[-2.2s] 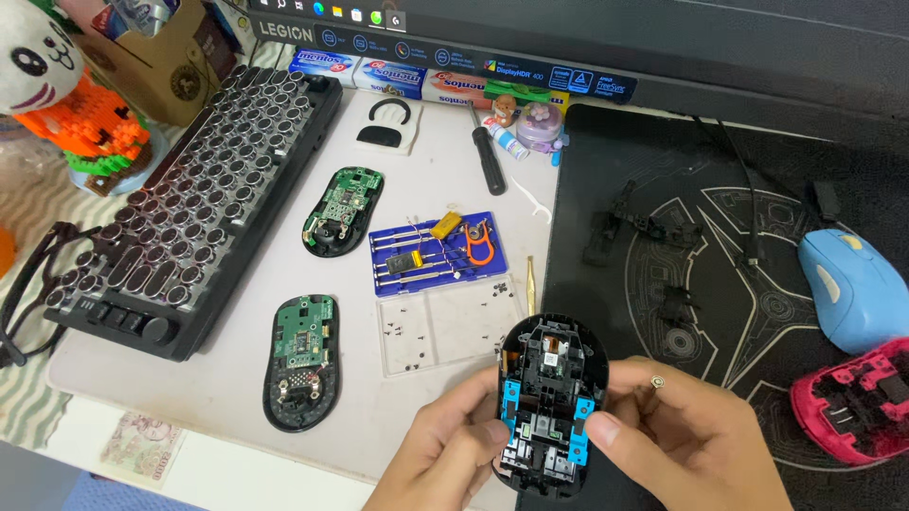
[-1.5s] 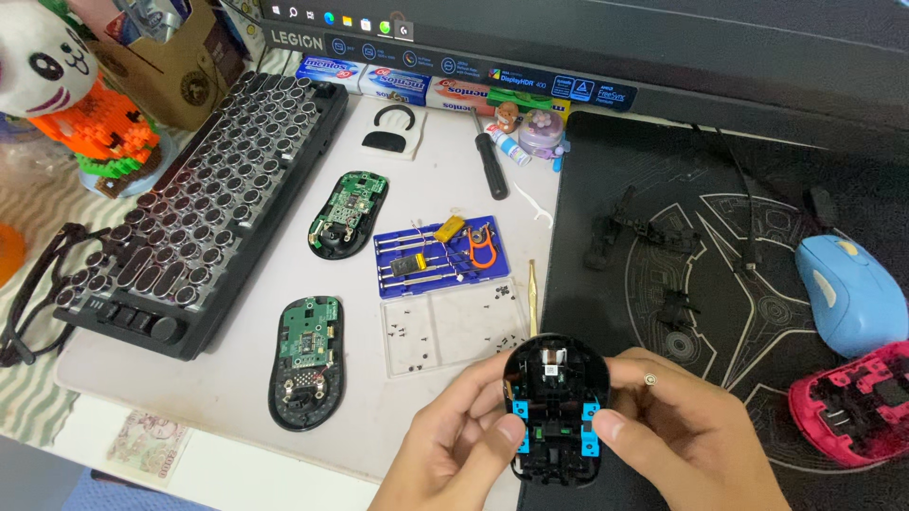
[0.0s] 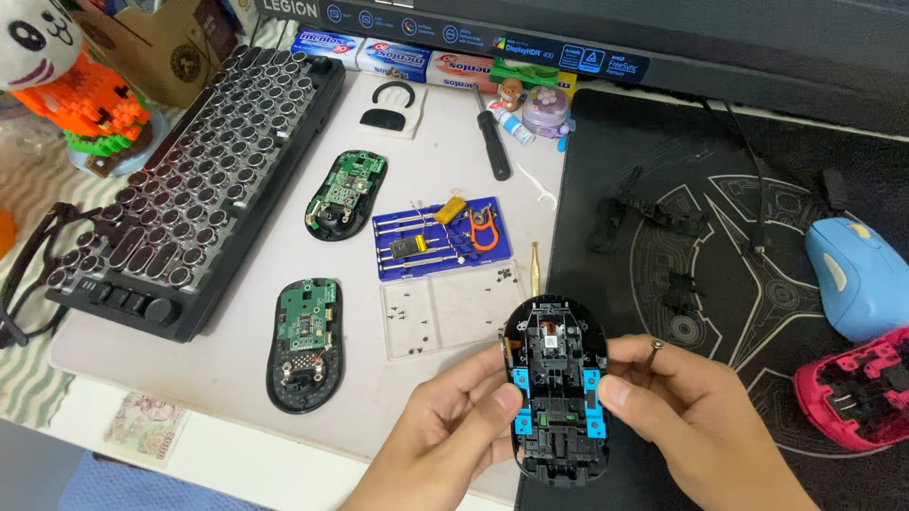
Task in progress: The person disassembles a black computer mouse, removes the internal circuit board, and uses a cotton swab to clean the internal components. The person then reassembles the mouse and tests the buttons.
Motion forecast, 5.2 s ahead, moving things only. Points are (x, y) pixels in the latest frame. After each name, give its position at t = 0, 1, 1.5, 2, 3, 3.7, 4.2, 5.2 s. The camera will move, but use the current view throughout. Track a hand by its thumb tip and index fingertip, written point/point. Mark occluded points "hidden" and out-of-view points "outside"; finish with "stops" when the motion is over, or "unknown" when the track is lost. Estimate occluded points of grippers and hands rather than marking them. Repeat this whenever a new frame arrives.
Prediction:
black mouse shell with scroll wheel and blue side parts: (557, 389) (557, 388) (552, 385) (548, 383) (544, 392) (545, 404) (545, 371) (531, 401)
small silver precision screwdriver: (652, 355) (651, 357) (650, 356) (662, 347) (645, 427) hidden hidden (622, 430)
left hand: (516, 389)/(539, 343) (513, 393)/(539, 340) (499, 374)/(533, 335) (495, 372)/(527, 340) (492, 366)/(528, 336) (489, 366)/(527, 403) (489, 367)/(534, 326) (516, 404)/(503, 366)
right hand: (606, 384)/(580, 366) (606, 390)/(576, 369) (612, 371)/(572, 362) (618, 368)/(588, 342) (601, 399)/(590, 362) (593, 418)/(603, 430) (596, 406)/(594, 375) (566, 454)/(585, 396)

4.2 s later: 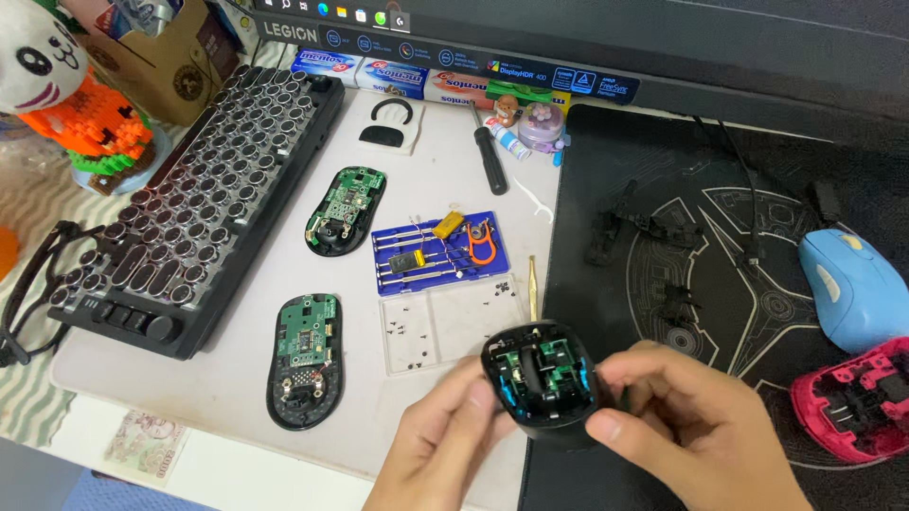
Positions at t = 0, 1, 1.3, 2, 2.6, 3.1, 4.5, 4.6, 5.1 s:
black mouse shell with scroll wheel and blue side parts: (543, 386) (529, 416) (529, 410) (531, 410) (544, 438) (548, 441) (547, 435) stops
left hand: (486, 384)/(530, 342) (514, 420)/(501, 382) (516, 415)/(498, 389) (504, 416)/(512, 385) (520, 440)/(526, 413) (526, 444)/(534, 408) (529, 422)/(538, 396) (530, 422)/(544, 401) (525, 422)/(529, 403)
right hand: (595, 420)/(592, 388) (565, 469)/(583, 410) (574, 453)/(585, 396) (581, 443)/(582, 400) (590, 439)/(574, 423) (589, 449)/(588, 439) (597, 430)/(597, 437) (593, 428)/(602, 445) (591, 431)/(584, 424)

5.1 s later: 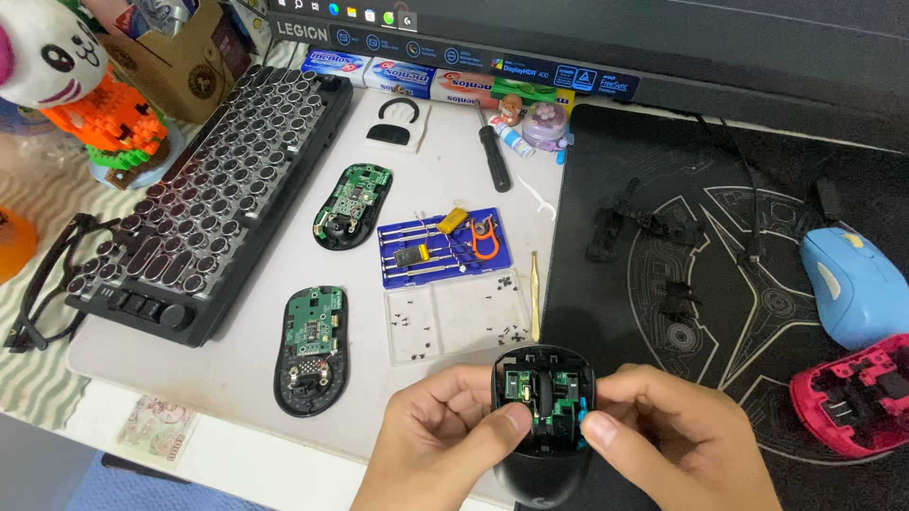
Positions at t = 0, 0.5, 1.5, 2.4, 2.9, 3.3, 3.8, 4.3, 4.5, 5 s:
black mouse shell with scroll wheel and blue side parts: (543, 424) (547, 426) (571, 437) (569, 432) (567, 433) (563, 434) (551, 437) (546, 427) (551, 424) (552, 422)
small silver precision screwdriver: hidden hidden (713, 343) (672, 402) (661, 425) (654, 425) (647, 426) (649, 405) (655, 407) (646, 426)
left hand: (526, 412)/(530, 394) (529, 416)/(534, 394) (543, 423)/(566, 382) (527, 411)/(558, 381) (524, 407)/(560, 382) (523, 403)/(561, 379) (508, 398)/(557, 410) (523, 441)/(556, 382) (540, 452)/(561, 378) (514, 400)/(569, 377)
right hand: (592, 423)/(584, 416) (595, 420)/(588, 419) (701, 330)/(666, 297) (650, 407)/(664, 390) (634, 426)/(646, 410) (634, 423)/(644, 408) (630, 422)/(643, 409) (630, 406)/(648, 383) (636, 411)/(648, 385) (621, 423)/(648, 413)

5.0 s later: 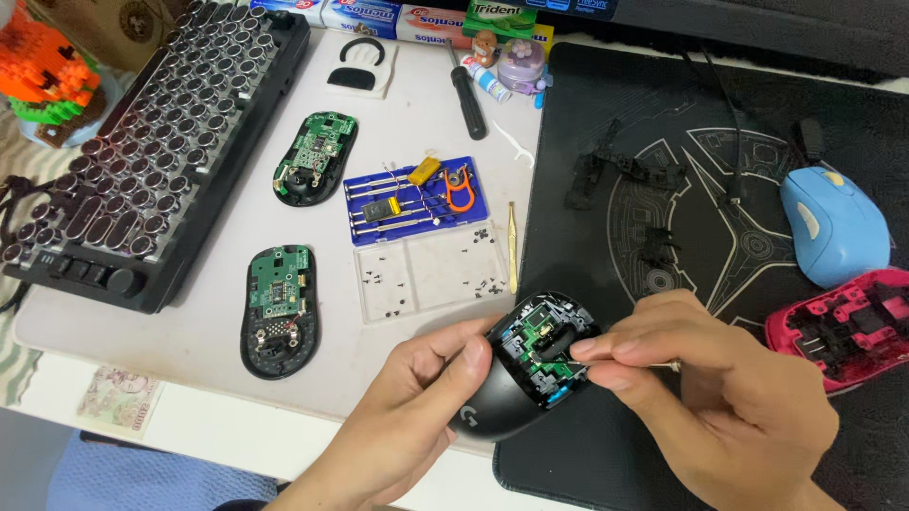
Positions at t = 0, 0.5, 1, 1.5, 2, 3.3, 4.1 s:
black mouse shell with scroll wheel and blue side parts: (525, 366) (525, 367) (520, 367) (519, 366) (526, 365) (532, 398) (524, 354)
small silver precision screwdriver: (619, 365) (618, 362) (620, 352) (618, 351) (652, 356) (613, 354) (625, 378)
left hand: (486, 345)/(543, 322) (487, 347)/(542, 320) (485, 349)/(540, 317) (487, 348)/(537, 315) (494, 350)/(537, 320) (513, 376)/(553, 354) (482, 352)/(527, 313)
right hand: (595, 364)/(621, 351) (597, 359)/(614, 340) (602, 353)/(615, 341) (595, 346)/(608, 343) (630, 346)/(651, 340) (599, 351)/(601, 344) (601, 367)/(601, 356)

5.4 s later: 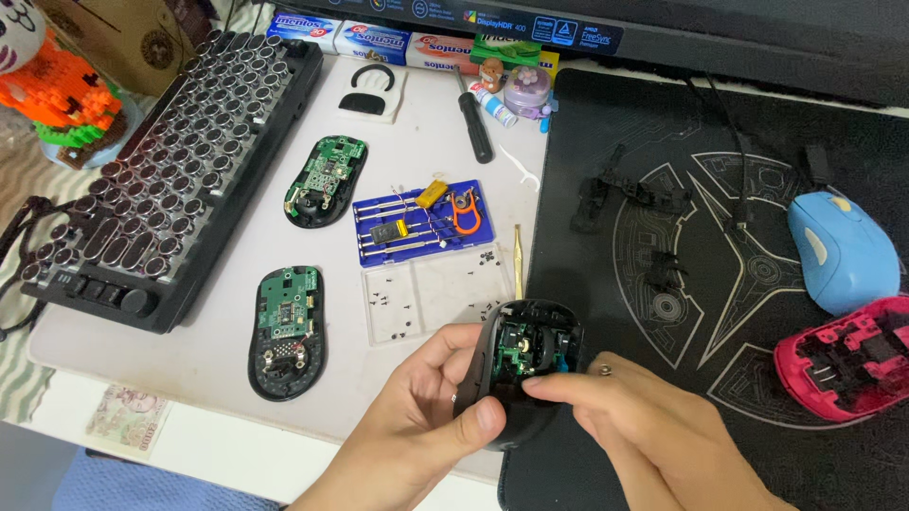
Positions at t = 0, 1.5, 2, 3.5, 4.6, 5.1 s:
black mouse shell with scroll wheel and blue side parts: (521, 372) (521, 372) (517, 368) (507, 369) (516, 380) (533, 394)
small silver precision screwdriver: (604, 373) (586, 379) (581, 396) (575, 391) hidden (647, 422)
left hand: (496, 410)/(514, 341) (502, 419)/(514, 344) (490, 400)/(514, 330) (495, 403)/(499, 322) (523, 441)/(515, 336) (551, 462)/(533, 355)
right hand: (581, 414)/(529, 383) (618, 374)/(582, 361) (618, 381)/(572, 380) (606, 385)/(562, 390) (669, 310)/(614, 320) (556, 390)/(568, 355)

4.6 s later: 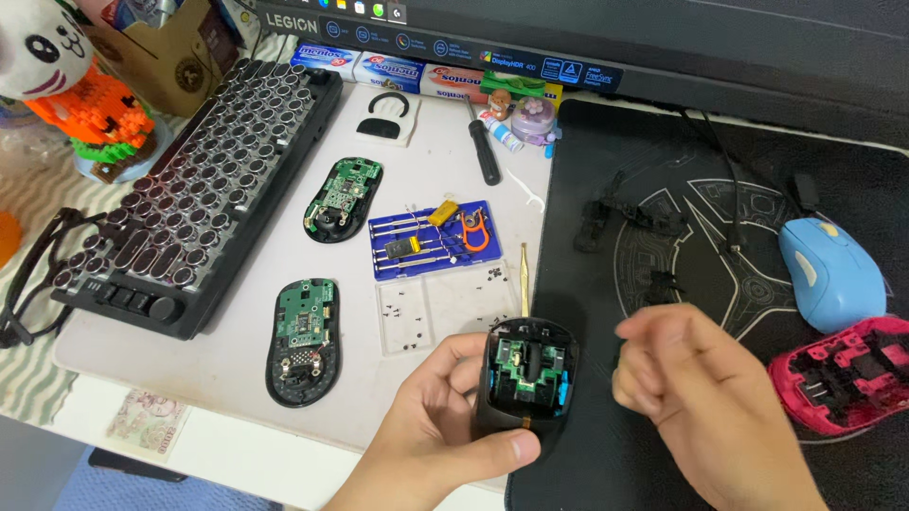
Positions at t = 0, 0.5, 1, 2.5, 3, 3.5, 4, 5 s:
black mouse shell with scroll wheel and blue side parts: (525, 389) (541, 402) (555, 404) (533, 400) (507, 396) (514, 380) (556, 354) (628, 304)
small silver precision screwdriver: hidden (649, 429) (681, 458) (630, 330) (597, 351) (585, 347) hidden hidden
left hand: (533, 446)/(523, 348) (560, 466)/(541, 366) (566, 473)/(552, 369) (533, 456)/(529, 364) (499, 386)/(478, 377) (471, 367)/(493, 347) (518, 366)/(530, 339) (632, 359)/(620, 244)
right hand: (668, 325)/(617, 335) (563, 399)/(575, 365) (577, 405)/(589, 373) (631, 338)/(638, 330) (595, 356)/(588, 346) (597, 349)/(592, 344) (568, 411)/(586, 353) (640, 366)/(657, 307)

